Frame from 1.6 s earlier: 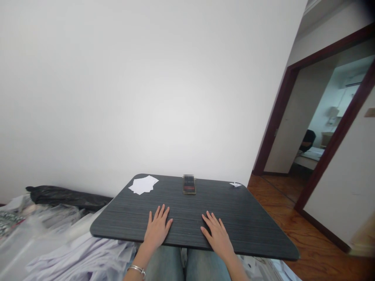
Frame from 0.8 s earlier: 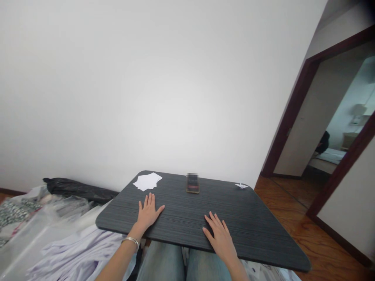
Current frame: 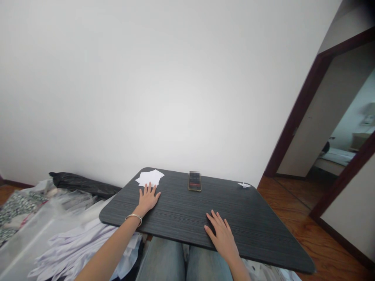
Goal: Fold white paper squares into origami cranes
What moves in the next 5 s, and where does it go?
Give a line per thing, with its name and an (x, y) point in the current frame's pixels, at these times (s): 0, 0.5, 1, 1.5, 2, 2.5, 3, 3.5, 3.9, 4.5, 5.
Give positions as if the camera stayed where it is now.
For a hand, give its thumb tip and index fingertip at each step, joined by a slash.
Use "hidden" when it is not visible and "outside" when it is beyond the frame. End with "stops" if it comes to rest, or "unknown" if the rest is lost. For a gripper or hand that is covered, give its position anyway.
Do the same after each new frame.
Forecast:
white paper square: (149, 179) (157, 189) (186, 205) (194, 219) (195, 219) (196, 220) (199, 219) (203, 212) (197, 212) (203, 226) (206, 223)
left hand: (160, 193)/(155, 185) (163, 205)/(163, 195) (178, 225)/(185, 215) (178, 225)/(185, 221) (193, 233)/(191, 209) unknown

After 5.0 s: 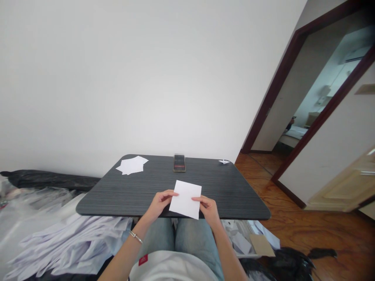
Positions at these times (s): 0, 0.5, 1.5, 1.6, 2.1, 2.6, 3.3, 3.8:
left hand: (174, 198)/(178, 196) (174, 200)/(178, 199) (174, 197)/(176, 188) (171, 192)/(174, 184) (175, 196)/(170, 201) (176, 201)/(178, 196) (177, 201)/(169, 207) (177, 204)/(168, 204)

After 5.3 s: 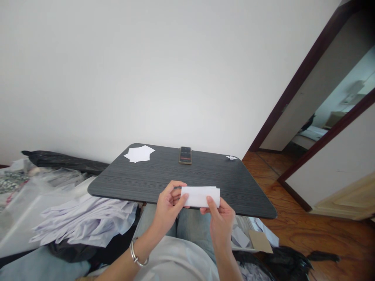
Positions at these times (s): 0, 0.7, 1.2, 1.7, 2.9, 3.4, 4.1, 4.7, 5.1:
white paper square: (200, 197) (201, 198) (203, 201) (203, 201) (197, 202) (199, 218) (203, 212) (201, 212) (200, 209)
left hand: (190, 195)/(185, 188) (191, 194)/(184, 182) (193, 196)/(189, 191) (193, 195)/(189, 189) (187, 193)/(186, 182) (194, 204)/(198, 192) (197, 204)/(193, 213) (192, 201)/(185, 213) (198, 200)/(196, 201)
right hand: (208, 196)/(205, 199) (209, 196)/(214, 192) (209, 195)/(207, 199) (210, 196)/(207, 200) (205, 199)/(207, 205) (197, 200)/(196, 207) (205, 194)/(205, 204) (208, 192)/(207, 202) (208, 193)/(206, 202)

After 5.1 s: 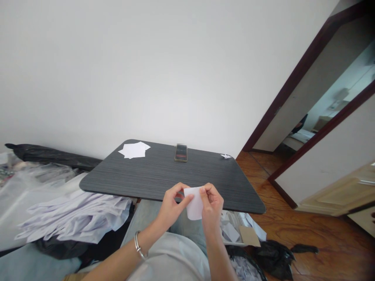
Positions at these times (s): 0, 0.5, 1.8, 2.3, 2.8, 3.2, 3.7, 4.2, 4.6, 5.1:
white paper square: (195, 203) (186, 204) (195, 195) (188, 189) (182, 187) (182, 190) (181, 191) (185, 190) (181, 186) (183, 191)
left hand: (194, 194)/(191, 195) (192, 191)/(187, 200) (177, 196)/(177, 205) (178, 184)/(185, 191) (183, 186)/(184, 183) (179, 183)/(174, 190) (170, 176)/(169, 182) (176, 197)/(184, 196) (176, 202)/(185, 200) (175, 202)/(181, 202)
right hand: (203, 188)/(201, 197) (194, 189)/(194, 198) (209, 181)/(208, 189) (195, 198)/(193, 200) (191, 194)/(191, 191) (185, 195)/(184, 203) (183, 196)/(183, 205) (190, 193)/(188, 202) (184, 198)/(183, 207) (181, 202)/(180, 211)

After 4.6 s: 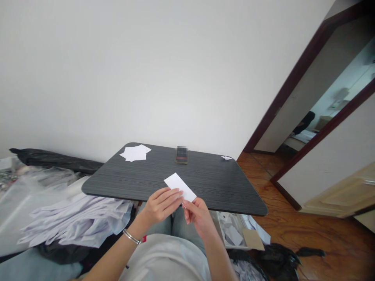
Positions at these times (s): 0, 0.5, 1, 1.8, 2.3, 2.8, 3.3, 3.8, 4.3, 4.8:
white paper square: (180, 188) (182, 193) (185, 188) (177, 181) (180, 181) (178, 181) (177, 182) (177, 185) (175, 189) (175, 190)
left hand: (175, 204)/(184, 202) (174, 204)/(181, 204) (155, 180)/(159, 179) (182, 190)/(180, 193) (172, 178)/(170, 182) (171, 179)/(171, 176) (172, 180)/(171, 180) (169, 177)/(169, 184) (173, 181)/(174, 184) (174, 183)/(174, 186)
right hand: (183, 200)/(182, 209) (180, 204)/(179, 213) (183, 201)/(182, 210) (182, 193)/(180, 196) (183, 193)/(182, 198) (181, 194)/(180, 200) (183, 191)/(183, 196) (185, 190)/(184, 200) (185, 190)/(182, 198) (182, 194)/(181, 201)

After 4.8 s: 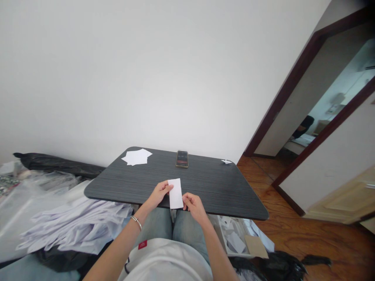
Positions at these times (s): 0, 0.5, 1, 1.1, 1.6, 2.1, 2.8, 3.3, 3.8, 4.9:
left hand: (175, 186)/(175, 189) (176, 188)/(178, 190) (177, 190)/(180, 191) (178, 190)/(180, 192) (179, 193)/(177, 188) (180, 195)/(179, 192) (172, 184)/(170, 183) (174, 186)/(173, 184) (175, 187)/(174, 177) (177, 199)/(180, 195)
right hand: (182, 197)/(181, 204) (183, 195)/(182, 205) (184, 194)/(183, 205) (183, 195)/(183, 204) (183, 195)/(183, 202) (184, 195)/(183, 199) (188, 192)/(189, 199) (189, 193)/(190, 185) (188, 200)/(181, 193) (186, 202)/(183, 194)

